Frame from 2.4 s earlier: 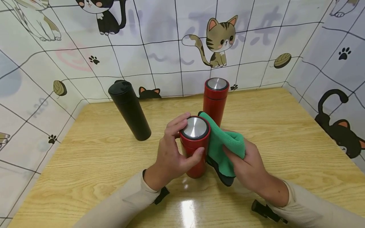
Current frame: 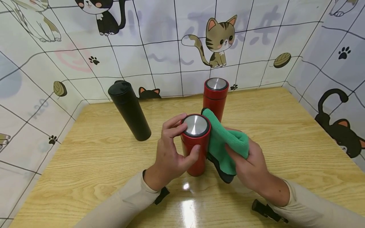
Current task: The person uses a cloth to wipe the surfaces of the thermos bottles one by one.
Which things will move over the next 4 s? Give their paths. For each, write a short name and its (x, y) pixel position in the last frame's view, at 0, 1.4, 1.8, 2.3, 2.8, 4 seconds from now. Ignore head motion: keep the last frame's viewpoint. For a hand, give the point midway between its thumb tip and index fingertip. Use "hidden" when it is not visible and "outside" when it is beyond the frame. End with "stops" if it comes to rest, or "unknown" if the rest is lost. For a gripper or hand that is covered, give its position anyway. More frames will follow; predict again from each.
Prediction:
left hand: (194, 135) (191, 134) (192, 133) (194, 132) (194, 131) (195, 126)

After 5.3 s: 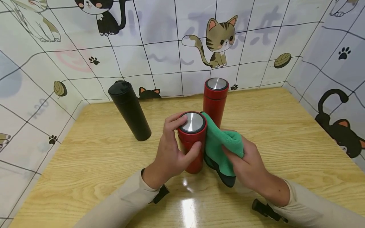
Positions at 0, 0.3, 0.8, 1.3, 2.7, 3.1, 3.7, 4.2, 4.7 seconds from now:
red thermos bottle: (193, 144) (194, 144) (195, 144) (195, 145) (191, 143) (182, 142) (180, 148) (180, 145) (178, 143)
green cleaning cloth: (220, 148) (220, 151) (221, 150) (221, 150) (222, 148) (227, 141) (216, 137) (219, 138) (218, 140)
left hand: (195, 129) (193, 131) (196, 130) (197, 127) (201, 130) (200, 135) (199, 143) (200, 140) (198, 137)
right hand: (220, 138) (220, 139) (220, 138) (220, 137) (225, 136) (231, 132) (220, 146) (219, 141) (219, 143)

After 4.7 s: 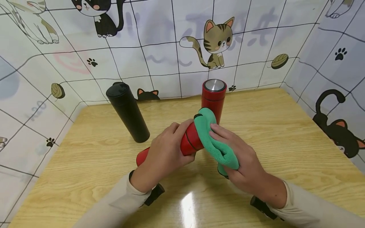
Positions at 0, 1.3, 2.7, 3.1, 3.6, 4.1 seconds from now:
green cleaning cloth: (216, 141) (218, 143) (213, 163) (211, 172) stops
left hand: (196, 138) (199, 142) (182, 127) (175, 130) (177, 132) (181, 137)
right hand: (217, 143) (218, 142) (213, 140) (208, 144) (205, 147) (204, 148)

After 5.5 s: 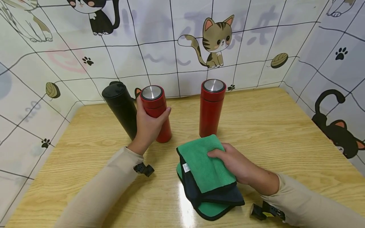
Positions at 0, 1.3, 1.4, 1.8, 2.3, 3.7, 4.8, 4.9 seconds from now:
red thermos bottle: (211, 108) (211, 108) (211, 108) (211, 108) (205, 111) (187, 149) (194, 157) (194, 157)
green cleaning cloth: (208, 175) (213, 173) (213, 174) (212, 174) (213, 174) (223, 145) (219, 152) (220, 152)
left hand: (162, 100) (205, 100) (209, 98) (217, 101) (210, 104) (191, 137) (202, 148) (202, 148)
right hand: (206, 154) (211, 151) (211, 151) (210, 153) (211, 153) (230, 126) (212, 143) (214, 142)

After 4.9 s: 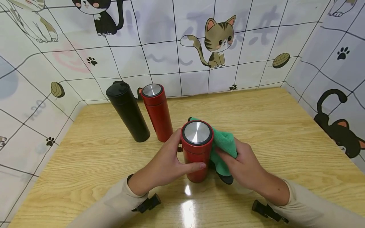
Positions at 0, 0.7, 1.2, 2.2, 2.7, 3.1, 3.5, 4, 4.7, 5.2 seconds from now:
green cleaning cloth: (222, 150) (223, 146) (223, 145) (224, 145) (224, 144) (223, 146) (221, 149) (221, 150) (220, 157) (221, 156)

